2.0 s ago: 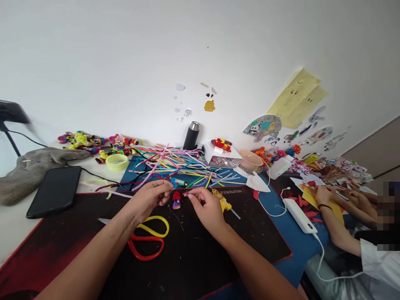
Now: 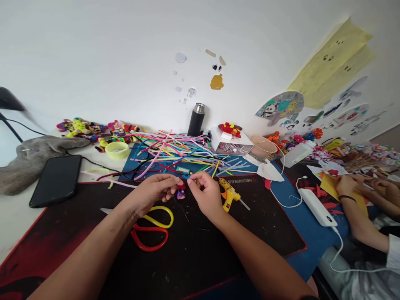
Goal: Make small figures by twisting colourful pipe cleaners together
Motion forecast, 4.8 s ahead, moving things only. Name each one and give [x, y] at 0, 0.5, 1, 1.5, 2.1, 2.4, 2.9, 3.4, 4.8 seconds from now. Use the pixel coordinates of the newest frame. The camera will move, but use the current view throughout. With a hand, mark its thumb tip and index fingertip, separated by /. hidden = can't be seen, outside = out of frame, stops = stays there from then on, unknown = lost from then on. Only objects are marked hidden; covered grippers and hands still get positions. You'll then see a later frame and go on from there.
red and purple pipe cleaner figure: [181, 193] [181, 193] [182, 192] [184, 188] [186, 187] stops
small blue pipe cleaner piece: [186, 177] [187, 181] [188, 184] stops
left hand: [184, 180]/[181, 186] [183, 183]/[181, 182] [184, 198]/[183, 186] [184, 192]/[184, 178] [185, 191]/[185, 177] stops
right hand: [188, 180]/[190, 182] [190, 182]/[194, 185] [192, 186]/[195, 187] [190, 186]/[193, 188] [191, 185]/[195, 188] [192, 184]/[194, 187] [192, 185]/[195, 189] [193, 183]/[196, 187] [191, 185]/[196, 193]

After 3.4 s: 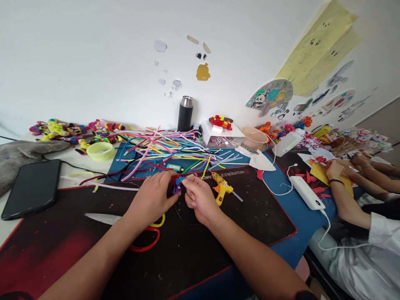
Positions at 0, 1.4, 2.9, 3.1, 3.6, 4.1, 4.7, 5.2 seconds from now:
small blue pipe cleaner piece: [178, 181] [178, 182] [178, 179] [179, 181] [179, 181] [178, 177] [172, 174] [173, 176]
left hand: [176, 191]/[177, 177] [176, 190]/[178, 176] [178, 190]/[175, 175] [178, 191]/[177, 176] [178, 192]/[178, 176] [180, 189]/[176, 173] [177, 186]/[174, 169] [174, 176]/[169, 179]
right hand: [182, 180]/[186, 184] [180, 182]/[187, 189] [183, 179]/[191, 189] [182, 179]/[190, 188] [180, 180]/[189, 189] [184, 173]/[184, 177] [173, 171]/[174, 175] [175, 172]/[176, 176]

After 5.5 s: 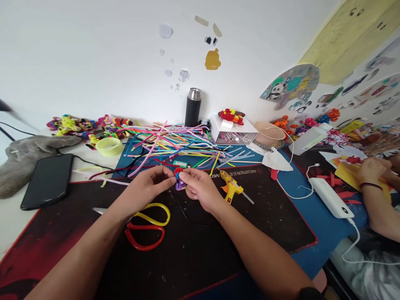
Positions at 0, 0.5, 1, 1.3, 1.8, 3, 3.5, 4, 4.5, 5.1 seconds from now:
left hand: [180, 178]/[174, 182] [177, 180]/[173, 183] [177, 182]/[173, 185] [179, 181]/[173, 182] [175, 173]/[172, 172] [183, 187]/[183, 173] [183, 187]/[182, 171] [183, 186]/[181, 171] [185, 187]/[182, 172] [187, 187]/[183, 171]
right hand: [179, 173]/[180, 177] [177, 174]/[179, 178] [178, 175]/[179, 179] [178, 174]/[179, 178] [179, 174]/[179, 177] [189, 167]/[194, 184] [184, 172]/[181, 176] [186, 170]/[182, 177] [183, 174]/[179, 177] [183, 175]/[179, 176]

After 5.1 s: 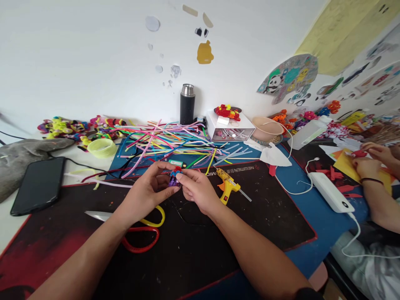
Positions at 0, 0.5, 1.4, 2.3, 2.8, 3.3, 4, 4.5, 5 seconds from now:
red and purple pipe cleaner figure: [174, 178] [174, 180] [174, 179] [174, 177] [175, 177] [175, 176] [170, 174] [160, 172] [163, 169]
small blue pipe cleaner piece: [174, 174] [173, 175] [174, 175] [174, 172] [175, 172] [175, 173] [169, 170] [160, 168] [163, 166]
left hand: [180, 188]/[176, 171] [179, 188]/[179, 172] [181, 187]/[177, 173] [178, 184]/[172, 169] [179, 186]/[174, 171] [180, 186]/[175, 171] [162, 166]/[169, 161] [159, 166]/[159, 160] [162, 165]/[163, 158]
right hand: [175, 174]/[173, 176] [174, 175]/[173, 177] [178, 170]/[180, 179] [181, 168]/[187, 182] [180, 169]/[182, 179] [181, 168]/[187, 181] [173, 167]/[180, 176] [163, 164]/[171, 174] [167, 163]/[174, 173]

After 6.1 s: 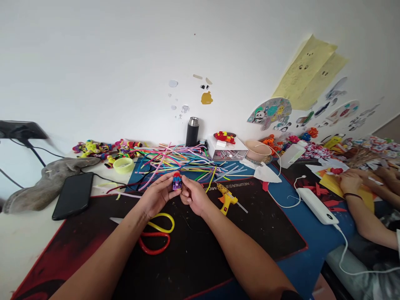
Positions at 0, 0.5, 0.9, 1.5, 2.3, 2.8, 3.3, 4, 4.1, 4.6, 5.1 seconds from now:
right hand: [182, 175]/[184, 186] [181, 177]/[184, 186] [181, 177]/[184, 186] [180, 177]/[184, 187] [177, 180]/[177, 184] [178, 180]/[177, 182] [178, 180]/[176, 183] [182, 176]/[183, 186] stops

